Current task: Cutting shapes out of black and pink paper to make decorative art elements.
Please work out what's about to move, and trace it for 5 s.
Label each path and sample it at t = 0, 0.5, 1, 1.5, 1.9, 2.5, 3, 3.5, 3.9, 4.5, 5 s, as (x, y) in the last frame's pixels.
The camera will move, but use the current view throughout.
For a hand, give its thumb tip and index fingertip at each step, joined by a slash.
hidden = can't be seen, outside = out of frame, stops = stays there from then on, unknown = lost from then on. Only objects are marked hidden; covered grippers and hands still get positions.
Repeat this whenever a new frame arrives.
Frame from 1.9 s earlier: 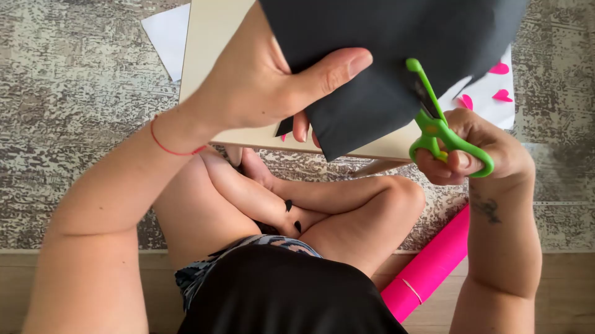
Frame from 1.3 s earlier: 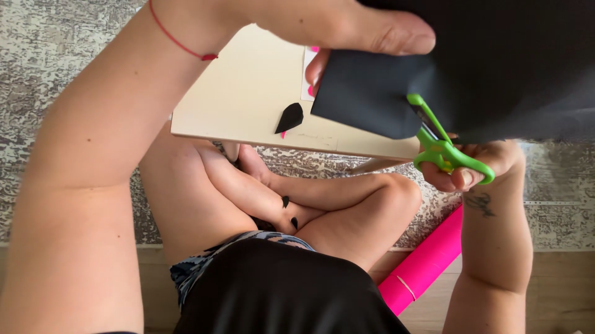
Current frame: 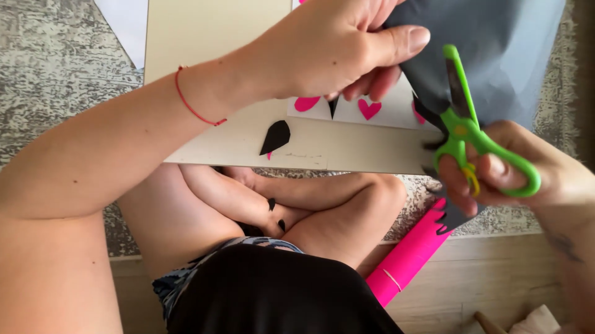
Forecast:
green scissors: (462, 130) (458, 135) (464, 128) (460, 100) (468, 101) (460, 98) (453, 94) (445, 85) (530, 50) (500, 81) (472, 211)
large black paper sheet: (483, 74) (457, 77) (447, 88) (453, 91) (460, 90) (461, 90) (455, 99) (466, 104) (473, 69) (452, 71) (469, 60)
left hand: (418, 37)/(382, 61) (411, 52)/outside (407, 55)/outside (406, 25)/outside (415, 33)/outside (409, 34)/outside (405, 41)/outside (396, 20)/outside (415, 13)/(382, 36) (400, 89)/(378, 96) (439, 112)/(412, 146)
right hand: (494, 163)/(468, 190) (484, 169)/(479, 183) (494, 165)/(507, 163) (479, 135)/(489, 131) (491, 140)/(507, 132) (481, 135)/(502, 131) (469, 128)/(494, 121) (462, 114)/(463, 119) (475, 80)/(478, 63) (457, 109)/(463, 96) (461, 245)/(439, 223)

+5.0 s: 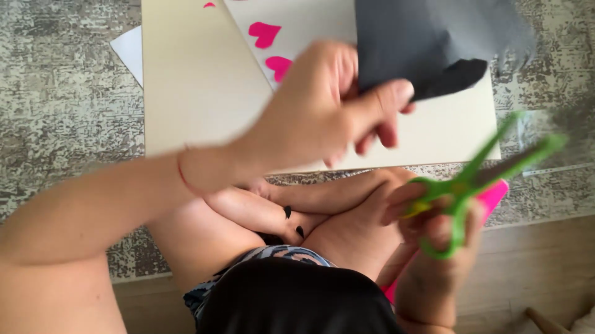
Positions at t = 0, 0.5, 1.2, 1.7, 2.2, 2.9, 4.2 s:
green scissors: (462, 188) (417, 173) (422, 170) (421, 171) (417, 171) (409, 183) (507, 106)
large black paper sheet: (432, 37) (410, 61) (400, 61) (397, 62) (390, 59) (382, 61) (420, 59)
narrow folded black paper heart: hidden hidden hidden hidden hidden (465, 92) (467, 109)
left hand: (408, 93)/(389, 128) (418, 140)/(404, 166) (421, 148)/(405, 175) (421, 145)/(401, 187) (419, 138)/(399, 184) (411, 129)/(399, 173) (394, 121)/(404, 126)
right hand: (446, 223)/(434, 203) (404, 208)/(376, 198) (404, 201)/(380, 212) (402, 200)/(384, 224) (397, 191)/(377, 207) (393, 205)/(383, 185) (446, 126)/(454, 132)

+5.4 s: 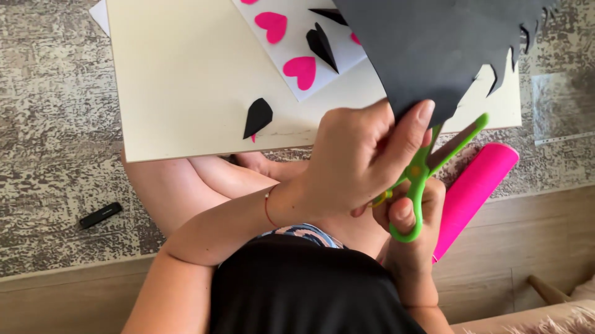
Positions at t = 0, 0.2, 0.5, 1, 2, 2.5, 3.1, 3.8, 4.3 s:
green scissors: (417, 170) (426, 164) (428, 160) (430, 158) (424, 169) (395, 229) (434, 139) (471, 113) (424, 92)
large black paper sheet: (432, 42) (436, 45) (427, 45) (420, 44) (466, 63) (473, 68) (455, 47) (485, 54) (502, 69)
left hand: (429, 114)/(411, 146) (430, 125)/(399, 152) (429, 126)/(398, 156) (430, 129)/(396, 158) (412, 117)/(362, 145) (390, 69)/(355, 104) (374, 43)/(331, 85) (365, 81)/(343, 85) (380, 69)/(382, 88)
right hand: (407, 209)/(380, 201) (417, 194)/(390, 200) (418, 190)/(387, 185) (421, 190)/(393, 197) (435, 205)/(417, 222) (415, 268)/(362, 261) (461, 159)/(435, 198) (414, 138)/(426, 104) (385, 101)/(384, 71)

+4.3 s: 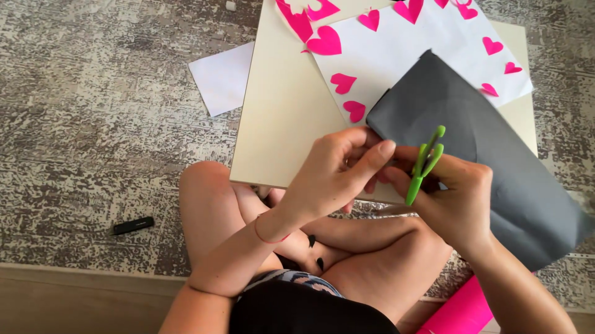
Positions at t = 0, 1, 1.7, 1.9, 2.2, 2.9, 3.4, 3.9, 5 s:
green scissors: (421, 169) (417, 221) (414, 186) (416, 186) (415, 186) (405, 183) (406, 183) (415, 195) (428, 159)
large black paper sheet: (474, 158) (467, 148) (468, 159) (468, 158) (466, 163) (466, 164) (466, 161) (459, 170) (414, 198)
left hand: (390, 145)/(390, 160) (372, 137)/(363, 161) (395, 154)/(381, 171) (394, 156)/(378, 173) (396, 157)/(381, 174) (394, 156)/(378, 169) (396, 157)/(379, 171) (402, 160)/(382, 175) (400, 126)/(400, 132)
right hand: (391, 171)/(391, 149) (430, 259)/(410, 274) (435, 219)/(385, 236) (434, 221)/(385, 216) (426, 221)/(383, 220) (412, 214)/(371, 211) (412, 214)/(369, 211) (415, 228)/(400, 252) (424, 200)/(430, 214)

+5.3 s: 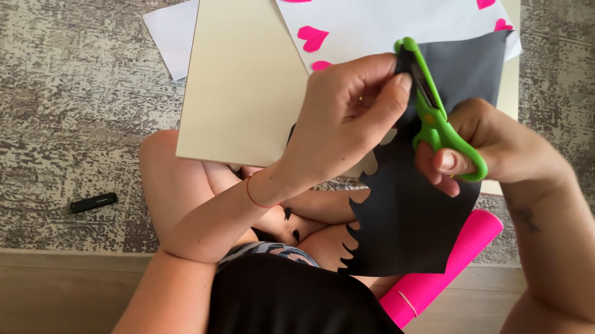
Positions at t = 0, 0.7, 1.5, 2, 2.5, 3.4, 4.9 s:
green scissors: (432, 119) (394, 94) hidden hidden hidden (466, 170) (492, 233)
large black paper sheet: (428, 172) (438, 192) hidden hidden (425, 171) stops
white sheet with pink hearts: (390, 20) (390, 20) (390, 20) (390, 20) (390, 20) (359, 119) (374, 112)
small folded black paper heart: hidden (369, 70) (365, 119) (332, 128) (351, 101) (329, 138) (329, 138)
left hand: (407, 81)/(399, 106) (376, 83)/(352, 112) (361, 126)/(345, 130) (327, 129)/(324, 124) (345, 105)/(331, 105) (308, 190)/(307, 187) (276, 181)/(272, 177)
right hand: (441, 164)/(437, 175) (397, 128)/(403, 142) unknown

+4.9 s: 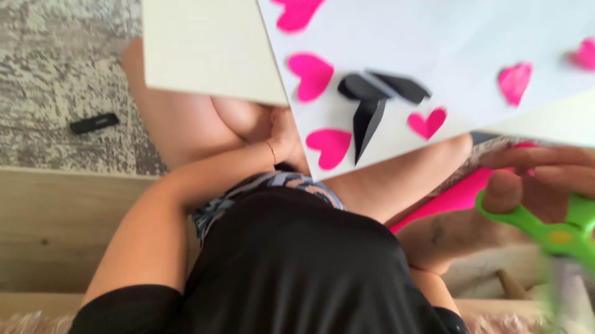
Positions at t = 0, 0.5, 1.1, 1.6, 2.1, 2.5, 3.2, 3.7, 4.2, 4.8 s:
green scissors: (560, 238) (566, 113) (508, 80) outside outside outside outside outside outside outside
white sheet with pink hearts: (428, 46) (424, 34) (442, 44) (512, 55) stops
wide folded black paper heart: hidden hidden (146, 186) (420, 25) (429, 5) outside (524, 25) (528, 72) (523, 93) (527, 99)
left hand: (289, 122)/(284, 118) (284, 147)/(281, 139) (184, 197)/(200, 181) (417, 33)/outside outside outside (531, 39)/(536, 19) (538, 90)/(545, 74) (545, 116)/(543, 98) (575, 117)/(561, 101)
right hand: (492, 172)/(540, 168) (479, 116)/(550, 71) (487, 97)/(521, 84) (538, 106)/outside (526, 119)/(587, 91) (532, 120)/outside (561, 115)/(549, 110) (594, 93)/(594, 77) outside outside

